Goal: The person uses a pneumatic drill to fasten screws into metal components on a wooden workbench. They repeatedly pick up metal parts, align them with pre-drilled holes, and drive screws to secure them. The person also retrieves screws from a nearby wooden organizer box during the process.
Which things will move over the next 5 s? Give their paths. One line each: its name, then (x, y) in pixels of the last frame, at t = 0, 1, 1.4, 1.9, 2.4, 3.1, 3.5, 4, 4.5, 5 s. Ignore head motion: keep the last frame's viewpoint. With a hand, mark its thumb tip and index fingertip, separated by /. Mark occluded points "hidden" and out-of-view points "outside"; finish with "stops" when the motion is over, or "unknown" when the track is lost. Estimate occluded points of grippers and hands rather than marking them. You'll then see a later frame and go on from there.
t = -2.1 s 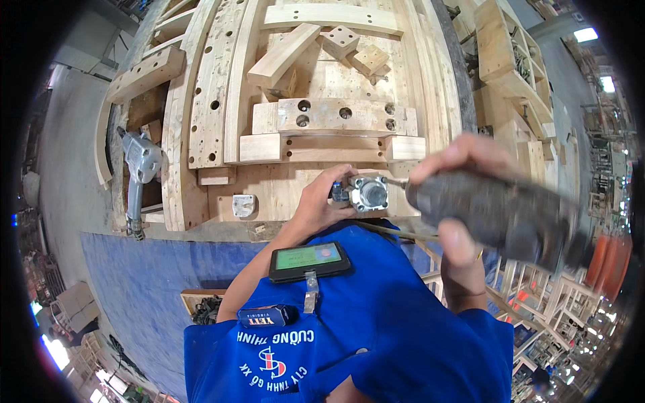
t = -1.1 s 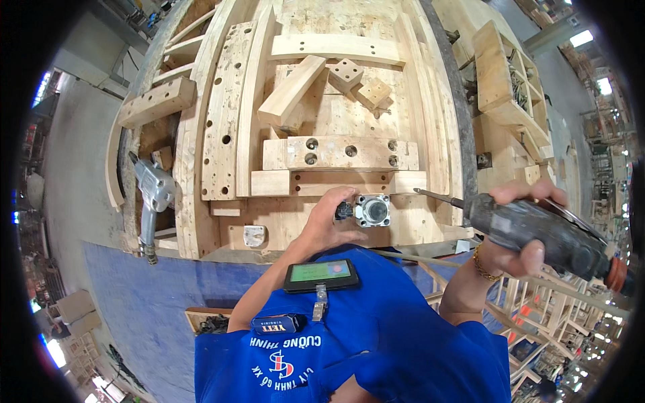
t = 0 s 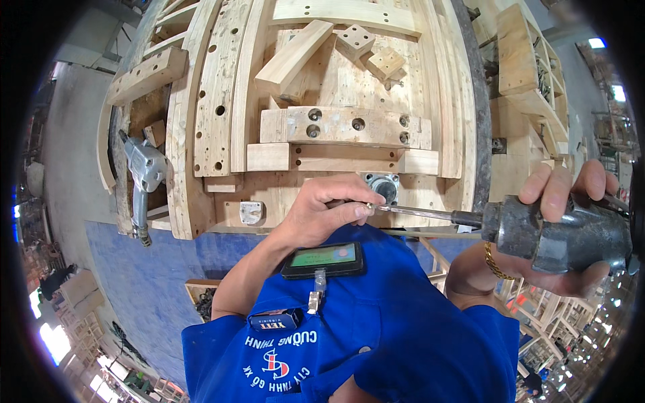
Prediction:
black pneumatic screwdriver with orange collar: (559, 235) (407, 306) (347, 270) (360, 270) (362, 270) (354, 275) (357, 281) (366, 286) (372, 296) (506, 286)
left hand: (368, 211)/(379, 203) (349, 216)/(344, 171) (348, 213)/(343, 177) (347, 211)/(345, 178) (348, 212)/(347, 178) (349, 212)/(347, 179) (349, 216)/(347, 181) (351, 221)/(342, 172) (353, 220)/(345, 178) (362, 216)/(361, 164)
right hand: (592, 299)/(607, 179) (405, 381)/(439, 248) (338, 323)/(349, 214) (348, 319)/(359, 229) (348, 315)/(360, 231) (340, 316)/(347, 234) (341, 325)/(358, 240) (346, 308)/(373, 239) (346, 319)/(380, 248) (485, 331)/(554, 243)

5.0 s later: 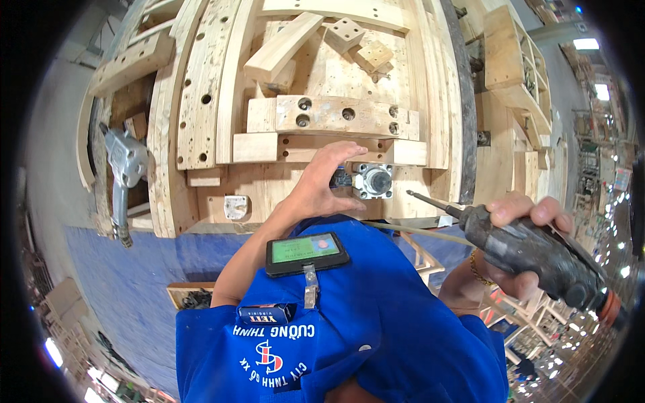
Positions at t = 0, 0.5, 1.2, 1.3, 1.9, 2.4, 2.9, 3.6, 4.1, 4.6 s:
black pneumatic screwdriver with orange collar: (532, 256) (525, 207) (492, 253) (494, 258) (526, 250) (517, 200) (496, 134) (529, 180) (525, 168) (541, 161)
metal air cylinder assembly with wooden spacer: (370, 181) (352, 164) (335, 185) (342, 181) (343, 162) (341, 184) stops
pale wooden block with four holes: (344, 35) (344, 35) (344, 35) (344, 35) (344, 35) (344, 35) (344, 35) (357, 50) (347, 71) (347, 71)
yellowish wooden block: (372, 57) (372, 57) (372, 57) (372, 57) (372, 57) (372, 57) (379, 51) (378, 31) stops
left hand: (360, 204)/(361, 149) (377, 183)/(365, 133) (371, 193)/(350, 153) (377, 209)/(357, 157) (381, 202)/(367, 152) (405, 46)/(407, 22) (385, 45)/(405, 27) (406, 24)/(398, 13) outside (566, 56)/(569, 57)
right hand: (518, 303)/(570, 212) (526, 208)/(524, 176) (498, 250)/(501, 229) (501, 255)/(505, 235) (526, 250)/(533, 221) (500, 193)/(517, 176) (483, 131)/(493, 125) (511, 173)/(525, 158) (503, 161)/(520, 144) (531, 154)/(538, 136)

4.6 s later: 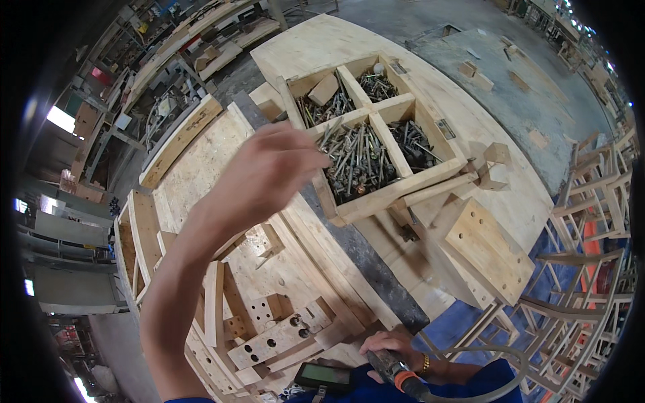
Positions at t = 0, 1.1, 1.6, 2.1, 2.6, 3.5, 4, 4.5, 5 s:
black pneumatic screwdriver with orange collar: (389, 367) (412, 281) (416, 270) (410, 297) (407, 318) outside outside outside outside
long metal screw: hidden hidden hidden hidden (440, 133) outside outside outside outside
left hand: (312, 177)/(321, 162) (419, 112)/(416, 114) (410, 101)/(408, 103) (416, 123)/(414, 120) (438, 132)/(436, 125) outside outside outside outside
right hand: (367, 373)/(369, 347) (406, 285)/(396, 268) (411, 271)/(399, 260) (394, 311)/(392, 289) (386, 337)/(388, 318) unknown

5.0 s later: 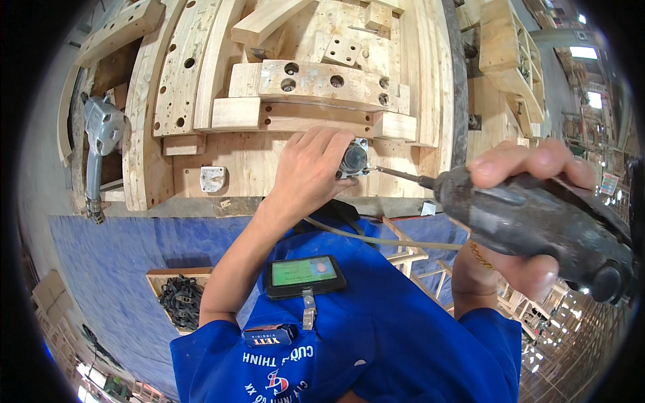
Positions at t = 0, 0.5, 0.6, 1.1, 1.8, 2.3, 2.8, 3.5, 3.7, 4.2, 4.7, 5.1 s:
black pneumatic screwdriver with orange collar: (534, 227) (520, 209) (517, 201) (513, 192) (549, 221) (561, 199) (554, 224) (581, 247) (597, 260) (565, 200) (555, 174) (547, 177)
metal air cylinder assembly with wooden spacer: (353, 159) (359, 159) (359, 157) (359, 157) (372, 165) (367, 161) (362, 166) (347, 166) (322, 161) (366, 164) (362, 131) (360, 150)
left hand: (349, 181)/(350, 138) (353, 173)/(352, 141) (351, 170)/(351, 139) (346, 166)/(350, 140) (363, 177)/(369, 145) (357, 177)/(361, 140) (355, 180)/(357, 147) (344, 184)/(344, 140) (323, 182)/(314, 138) (355, 179)/(368, 141) (341, 147)/(295, 91) (334, 145)/(299, 102)
right hand: (532, 308)/(576, 154) (514, 273)/(539, 134) (517, 265)/(537, 131) (514, 264)/(534, 122) (495, 268)/(515, 145) (515, 229)/(516, 114) (485, 267)/(521, 157) (561, 284)/(570, 147) (592, 309)/(630, 221) (569, 211)/(568, 152) (564, 183)/(557, 135) (557, 187)/(550, 138)

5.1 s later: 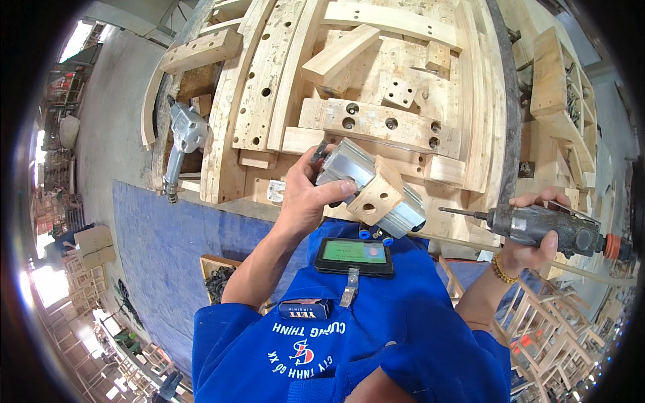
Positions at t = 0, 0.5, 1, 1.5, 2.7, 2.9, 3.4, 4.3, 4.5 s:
black pneumatic screwdriver with orange collar: (546, 229) (539, 234) (535, 210) (475, 200) (542, 249) (550, 243) (571, 196) (569, 174) (568, 178)
metal air cylinder assembly with wooden spacer: (373, 190) (395, 195) (377, 178) (383, 181) (365, 173) (377, 171) (455, 171) (481, 152) (479, 155)
left hand: (353, 186)/(342, 150) (389, 211)/(395, 173) (375, 195)/(371, 159) (370, 192)/(372, 163) (325, 175)/(330, 130) (367, 188)/(357, 137) (477, 197)/(481, 155) (516, 155)/(514, 140) (514, 160)/(510, 139)
right hand: (553, 239)/(558, 189) (549, 244)/(552, 195) (553, 223)/(551, 174) (455, 226)/(488, 145) (551, 264)/(567, 204) (558, 252)/(568, 202) (573, 191)/(571, 180) (568, 170)/(565, 161) (567, 172)/(565, 163)

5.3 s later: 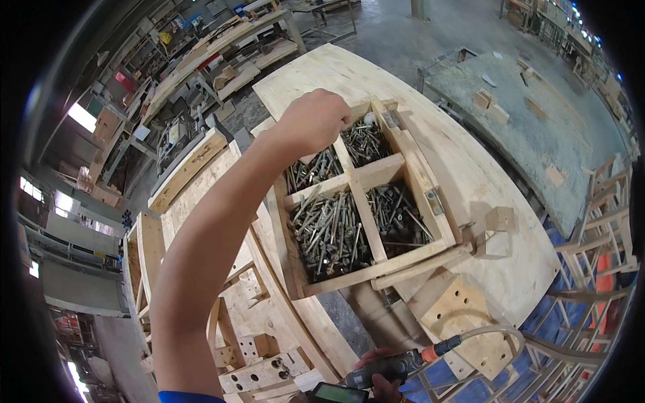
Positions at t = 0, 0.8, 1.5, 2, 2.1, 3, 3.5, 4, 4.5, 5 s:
black pneumatic screwdriver with orange collar: (385, 370) (384, 366) (382, 378) (378, 376) (378, 374) (389, 366) (392, 364) (391, 377) outside outside
left hand: (339, 124)/(341, 122) (356, 112)/(360, 110) (324, 111)/(327, 100) (330, 127)/(336, 122) (330, 133)/(334, 129) (344, 119)/(350, 121) (349, 115)/(347, 113) (323, 118)/(321, 118) outside outside
right hand: (369, 378)/(370, 358) (369, 373)/(371, 347) (369, 383)/(370, 363) (367, 381)/(371, 355) (366, 380)/(371, 354) (369, 373)/(380, 349) (370, 373)/(373, 354) (373, 387)/(375, 366) outside unknown

